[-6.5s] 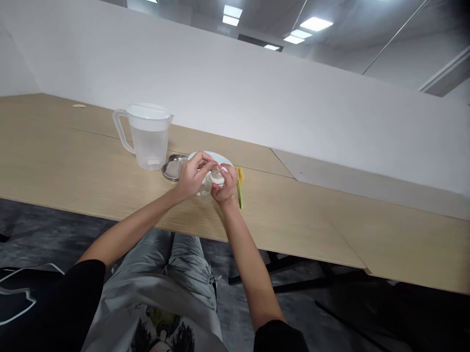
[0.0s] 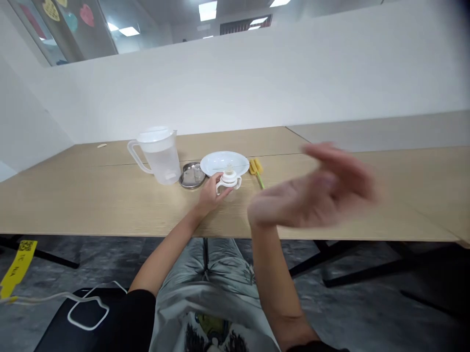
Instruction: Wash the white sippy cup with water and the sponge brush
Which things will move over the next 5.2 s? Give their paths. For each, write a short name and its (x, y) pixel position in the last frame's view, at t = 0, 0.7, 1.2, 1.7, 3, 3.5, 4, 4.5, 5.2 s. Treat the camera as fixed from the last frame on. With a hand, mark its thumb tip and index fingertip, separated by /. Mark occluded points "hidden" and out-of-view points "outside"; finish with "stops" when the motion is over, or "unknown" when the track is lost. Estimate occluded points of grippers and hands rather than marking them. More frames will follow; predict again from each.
clear dome cap: (192, 174) (192, 174) (192, 174) (192, 174) (192, 174) (192, 174) (192, 174) (193, 170) (195, 163)
left hand: (231, 189)/(223, 174) (230, 189)/(222, 172) (229, 188)/(221, 175) (230, 188)/(222, 173) (229, 189)/(220, 171) (228, 190)/(219, 170) (226, 189)/(216, 167) (203, 175)/(201, 166) (197, 165)/(192, 158)

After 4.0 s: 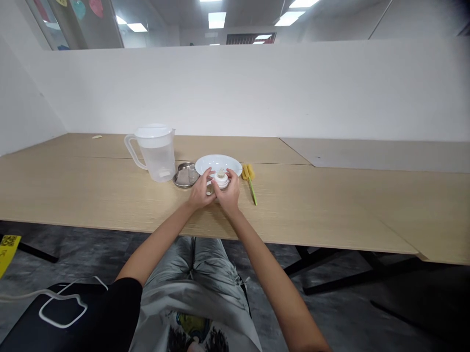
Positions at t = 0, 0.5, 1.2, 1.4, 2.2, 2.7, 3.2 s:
clear dome cap: (187, 175) (188, 170) (190, 162) (219, 171) (221, 175) stops
left hand: (218, 190)/(210, 168) (197, 175)/(197, 167) (193, 164)/(188, 157) (219, 172)/(218, 163) (221, 178)/(222, 168) (222, 179)/(222, 168) (188, 298)/(194, 283)

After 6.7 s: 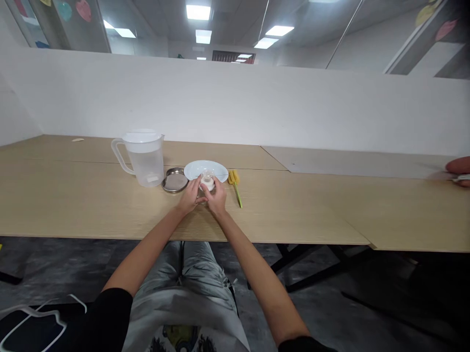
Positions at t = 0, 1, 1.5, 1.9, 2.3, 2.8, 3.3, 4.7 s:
clear dome cap: (208, 179) (208, 179) (208, 178) (208, 177) (215, 176) (233, 175) (229, 176) hidden
right hand: (203, 185)/(209, 177) (204, 184)/(210, 175) (204, 183)/(209, 175) (204, 182)/(209, 173) (209, 181)/(216, 168) (225, 179)/(241, 170) (225, 181)/(236, 170) (219, 178)/(216, 175)

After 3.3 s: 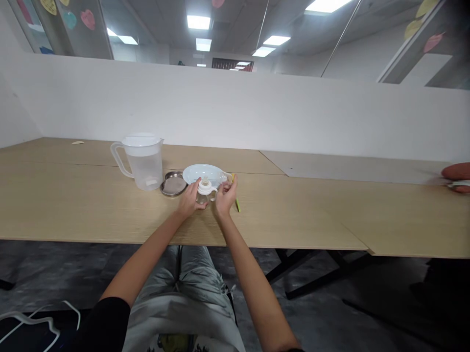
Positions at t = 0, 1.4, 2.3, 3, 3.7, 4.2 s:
white screw lid with nipple: (205, 185) (205, 185) (206, 185) (207, 185) (208, 183) (215, 178)
right hand: (223, 185)/(235, 174) (217, 182)/(214, 179) (201, 187)/(207, 182) (222, 184)/(220, 176) (206, 186)/(212, 179) (211, 183)/(218, 174)

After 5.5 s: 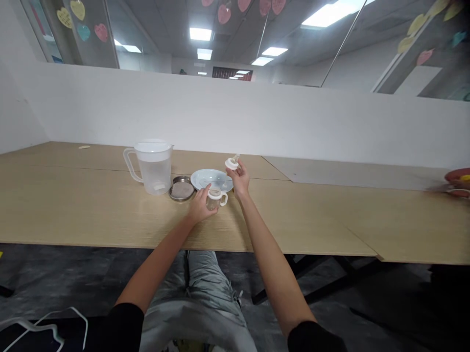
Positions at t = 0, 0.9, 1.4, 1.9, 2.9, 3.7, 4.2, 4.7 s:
white screw lid with nipple: (232, 163) (222, 168) (216, 164) (218, 167) (222, 173) (223, 180) (223, 181) hidden
right hand: (227, 168)/(236, 158) (218, 173)/(221, 166) (213, 167)/(214, 164) unknown

